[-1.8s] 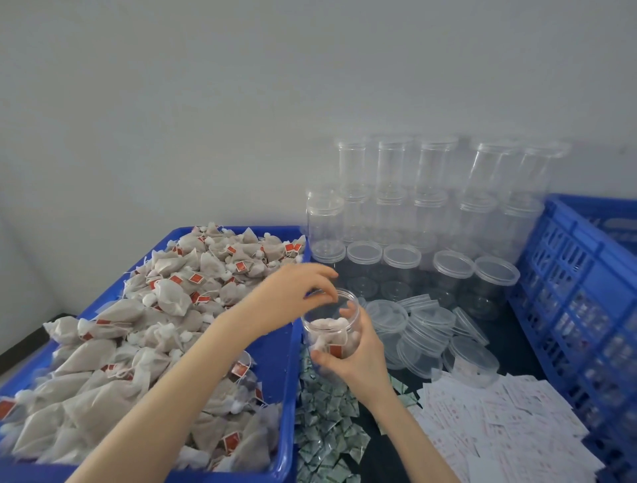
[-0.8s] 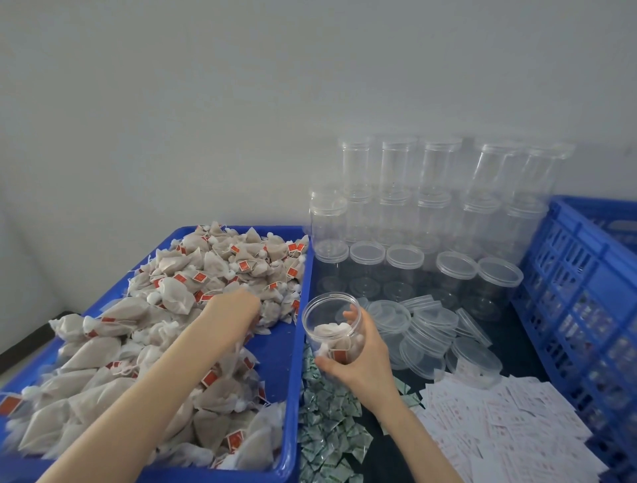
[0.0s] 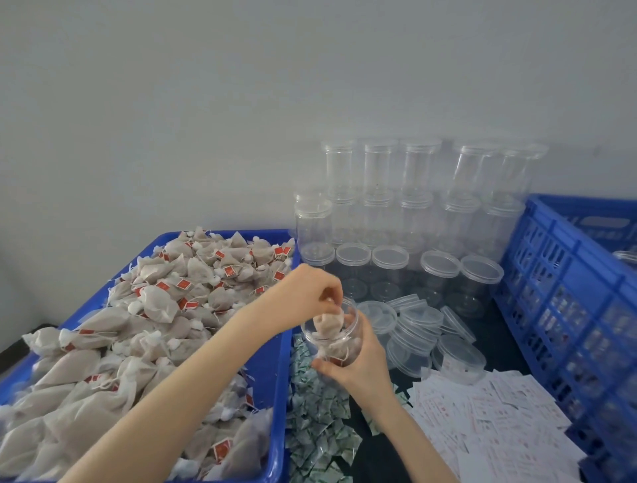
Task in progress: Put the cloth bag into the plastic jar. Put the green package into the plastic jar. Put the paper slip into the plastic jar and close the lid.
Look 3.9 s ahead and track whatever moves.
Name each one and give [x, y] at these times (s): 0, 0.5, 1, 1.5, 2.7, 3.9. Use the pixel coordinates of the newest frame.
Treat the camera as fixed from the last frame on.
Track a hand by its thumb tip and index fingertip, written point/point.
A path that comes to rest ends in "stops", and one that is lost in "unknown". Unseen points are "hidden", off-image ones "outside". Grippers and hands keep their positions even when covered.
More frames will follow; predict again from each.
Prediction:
clear plastic jar: [333, 335] [339, 341] [372, 341] [386, 344] [389, 356] [521, 367]
white cloth bag: [328, 322] [342, 342] [383, 340] [383, 340] hidden hidden
left hand: [340, 308]/[339, 306] [341, 320]/[338, 334] [375, 308]/[386, 311] [305, 372]/[308, 359] [386, 335]/[390, 333] [446, 398]/[448, 390]
right hand: [309, 363]/[341, 308] [315, 364]/[343, 307] [346, 363]/[375, 312] [362, 370]/[395, 323] [360, 381]/[394, 324] [485, 384]/[532, 348]

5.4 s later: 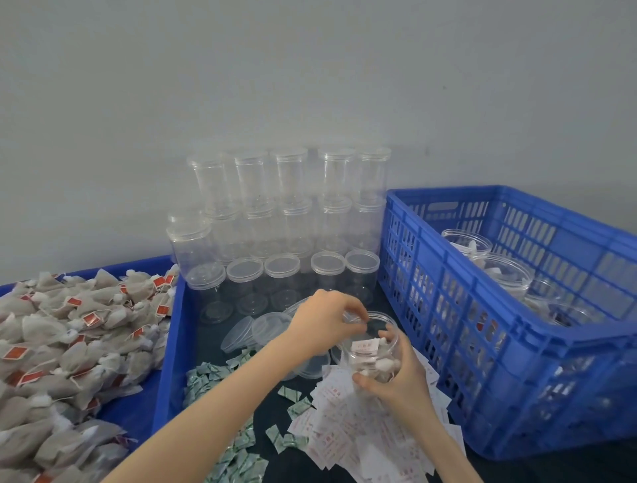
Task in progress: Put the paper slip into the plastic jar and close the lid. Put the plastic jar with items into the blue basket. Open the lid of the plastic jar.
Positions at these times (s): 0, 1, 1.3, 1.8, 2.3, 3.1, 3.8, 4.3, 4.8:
clear plastic jar: [372, 352] [378, 280] [428, 182] [432, 190] [446, 229] [444, 223] hidden hidden hidden
clear plastic jar: [195, 252] [195, 252] [195, 252] [195, 252] [195, 252] [195, 252] [194, 246] [195, 243] [259, 296]
clear plastic lid: [189, 228] [189, 228] [189, 228] [189, 228] [189, 228] [189, 228] [190, 228] [192, 224] [252, 257]
left hand: [366, 322]/[368, 317] [373, 281]/[345, 230] [367, 288]/[373, 268] [349, 308]/[360, 302] [341, 313]/[352, 307] [304, 286]/[308, 277] [216, 249]/[158, 241] [219, 245]/[174, 242] [260, 272]/[229, 230]
right hand: [349, 381]/[376, 327] [352, 262]/[372, 217] [419, 151]/[446, 137] [417, 175]/[445, 163] [420, 227]/[440, 215] [427, 208]/[445, 202] [316, 209]/[310, 198] [271, 262]/[266, 251] [253, 311]/[255, 270]

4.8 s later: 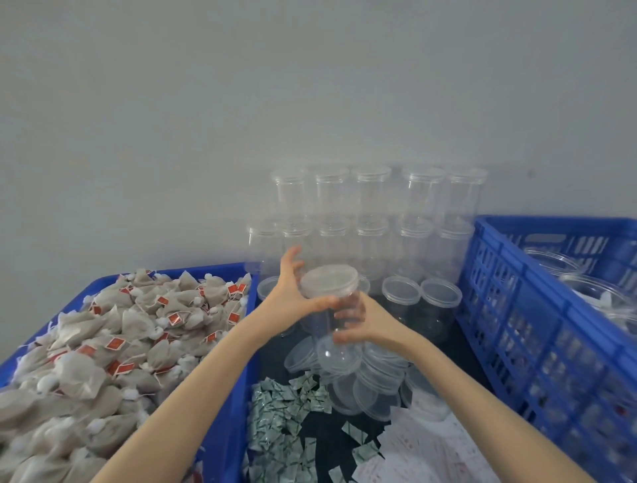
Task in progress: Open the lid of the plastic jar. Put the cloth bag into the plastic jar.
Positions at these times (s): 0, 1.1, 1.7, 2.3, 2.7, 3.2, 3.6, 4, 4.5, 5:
clear plastic jar: [334, 324] [340, 349] [348, 346] [372, 339] [344, 352] [286, 374] [275, 378] [267, 373] [269, 366] [264, 366]
clear plastic lid: [329, 280] [324, 334] [331, 333] [293, 350] [291, 359] hidden hidden hidden hidden hidden
white cloth bag: hidden hidden hidden hidden hidden hidden [208, 321] [224, 308] [262, 395] [262, 395]
left hand: [340, 300]/[308, 249] [345, 302]/[324, 275] [364, 321]/[337, 282] [309, 356]/[291, 320] [310, 368]/[299, 345] [214, 356]/[215, 346] [195, 309]/[201, 306] [217, 290]/[231, 288] [191, 366]/[197, 351] [173, 365]/[183, 362]
right hand: [330, 340]/[329, 293] [332, 372]/[359, 315] [347, 384]/[370, 326] [351, 364]/[392, 317] [324, 386]/[358, 329] [265, 418]/[296, 348] [254, 423]/[285, 352] [244, 418]/[275, 351] [250, 407]/[275, 347] [246, 405]/[272, 345]

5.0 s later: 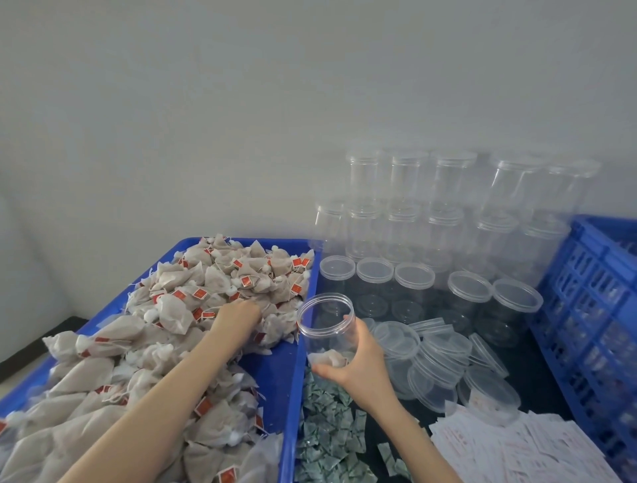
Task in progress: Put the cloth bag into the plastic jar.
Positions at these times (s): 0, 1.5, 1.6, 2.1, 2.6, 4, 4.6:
clear plastic jar: [328, 334] [326, 332] [326, 331] [328, 328] [332, 329] [342, 332] [338, 337]
white cloth bag: hidden [289, 220] [305, 211] [336, 334] [336, 334] hidden hidden
white cloth bag: hidden hidden hidden hidden [219, 272] [346, 331] [346, 331]
left hand: [244, 321]/[251, 320] [278, 215]/[282, 215] [293, 211]/[297, 209] [319, 292]/[327, 298] [214, 268]/[218, 271] [246, 330]/[251, 327] [270, 278]/[274, 279]

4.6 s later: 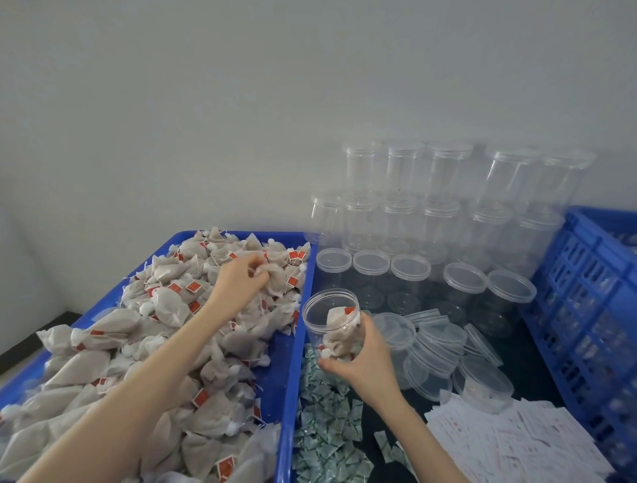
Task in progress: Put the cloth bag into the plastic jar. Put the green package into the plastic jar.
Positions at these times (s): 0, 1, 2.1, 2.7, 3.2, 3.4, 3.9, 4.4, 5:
clear plastic jar: [334, 328] [330, 340] [333, 334] [353, 342] [397, 352] [397, 356] [431, 362] [429, 372] [488, 367]
white cloth bag: [272, 277] [339, 344] [341, 336] hidden hidden hidden hidden hidden hidden
white cloth bag: hidden hidden [259, 287] [352, 340] [397, 348] [397, 348] [397, 348] [397, 348] hidden
small green packet: hidden hidden hidden hidden hidden hidden hidden [451, 319] [536, 366]
left hand: [266, 270]/[270, 271] [330, 331]/[349, 326] [258, 283]/[263, 276] [350, 326]/[359, 325] [377, 288]/[390, 278] [380, 303]/[388, 299] [350, 385]/[351, 377] [424, 305]/[421, 300] [439, 375]/[437, 379]
right hand: [314, 360]/[338, 317] [309, 374]/[330, 326] [311, 369]/[332, 322] [330, 370]/[353, 325] [367, 377]/[404, 336] [368, 384]/[407, 340] [399, 395]/[439, 355] [402, 407]/[439, 362] [449, 403]/[494, 357]

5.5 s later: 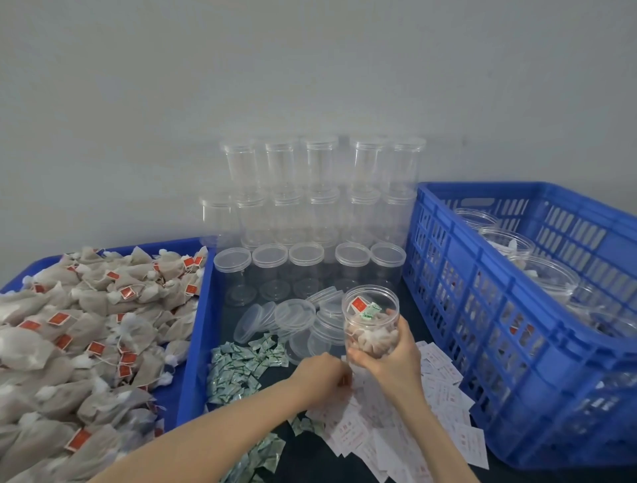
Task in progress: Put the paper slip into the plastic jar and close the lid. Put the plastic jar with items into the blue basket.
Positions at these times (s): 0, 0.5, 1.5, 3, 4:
clear plastic jar: [372, 323] [382, 318] [371, 324] [376, 302] [452, 202]
white paper slip: hidden [355, 379] [374, 311] [368, 283] hidden
left hand: [340, 381]/[340, 384] [352, 386]/[346, 387] [368, 309]/[366, 310] [374, 308]/[337, 256] [332, 319]/[346, 315]
right hand: [343, 355]/[375, 314] [355, 349]/[387, 311] [342, 355]/[374, 313] [352, 285]/[369, 254] [434, 196]/[454, 200]

